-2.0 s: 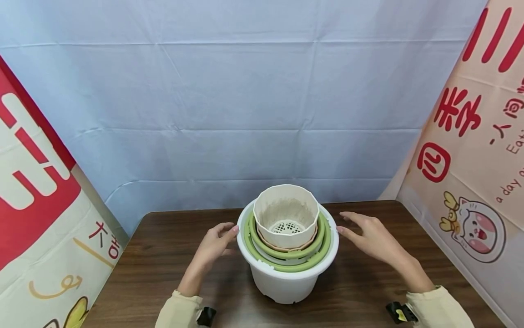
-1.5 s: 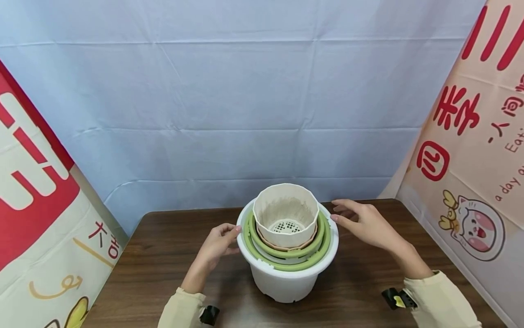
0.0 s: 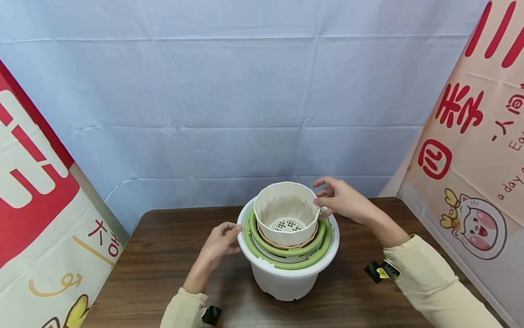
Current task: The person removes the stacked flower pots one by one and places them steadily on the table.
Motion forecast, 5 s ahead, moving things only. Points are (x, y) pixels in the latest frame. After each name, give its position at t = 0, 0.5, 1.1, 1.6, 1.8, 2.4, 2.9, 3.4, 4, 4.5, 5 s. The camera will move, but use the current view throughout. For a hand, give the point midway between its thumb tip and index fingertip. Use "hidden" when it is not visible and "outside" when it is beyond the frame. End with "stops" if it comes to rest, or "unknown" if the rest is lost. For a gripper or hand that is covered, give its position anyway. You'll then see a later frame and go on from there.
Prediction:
cream faceted flower pot: (287, 214) (287, 213) (289, 211) (292, 203) (296, 195) (319, 174) (338, 169) (348, 173) (349, 191) (345, 207) (343, 215)
right hand: (318, 194) (320, 193) (324, 187) (328, 177) (335, 171) (360, 152) (380, 151) (389, 159) (387, 181) (379, 201) (377, 212)

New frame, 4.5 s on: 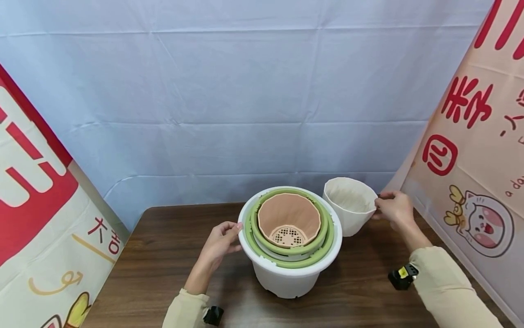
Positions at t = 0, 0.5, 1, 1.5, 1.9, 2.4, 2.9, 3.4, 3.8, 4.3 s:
cream faceted flower pot: (350, 206) (348, 214) stops
right hand: (383, 199) (380, 210) (378, 212) (375, 211) (376, 200) (373, 188) (348, 183) (330, 187) (322, 192) (317, 198)

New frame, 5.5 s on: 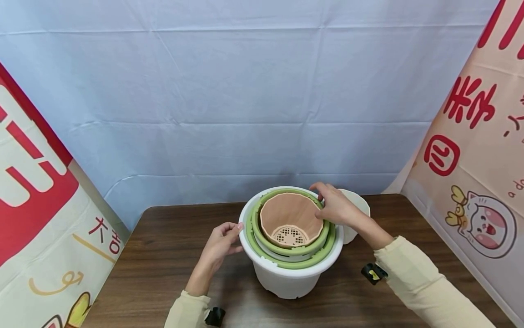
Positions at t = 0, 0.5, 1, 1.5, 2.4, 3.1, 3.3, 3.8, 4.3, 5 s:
peach faceted flower pot: (292, 220) (291, 220) (292, 220) (292, 218) (295, 214) (298, 209) (300, 207) (305, 198) (310, 186) (331, 171)
right hand: (320, 201) (319, 199) (320, 197) (320, 194) (325, 189) (331, 183) (333, 181) (340, 171) (349, 163) (372, 151)

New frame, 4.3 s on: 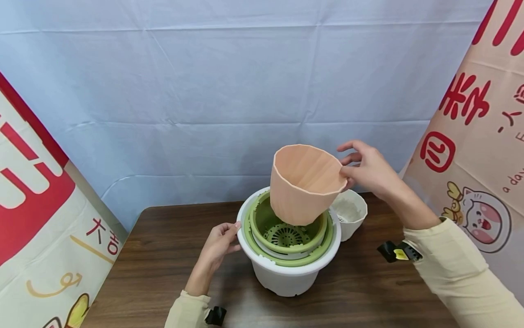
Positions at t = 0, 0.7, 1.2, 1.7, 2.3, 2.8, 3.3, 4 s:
peach faceted flower pot: (307, 184) (327, 169) (348, 165) (370, 167) (390, 177) (404, 185) (407, 199) (400, 214)
right hand: (345, 161) (369, 149) (392, 147) (413, 154) (433, 164) (447, 174) (449, 189) (441, 210)

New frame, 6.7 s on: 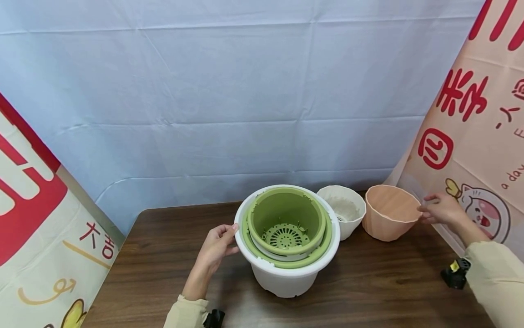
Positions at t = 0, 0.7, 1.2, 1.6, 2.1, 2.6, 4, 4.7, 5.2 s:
right hand: (426, 205) (407, 196) (392, 191) (378, 185) (365, 187) (348, 195) (324, 208) (322, 208) (319, 212)

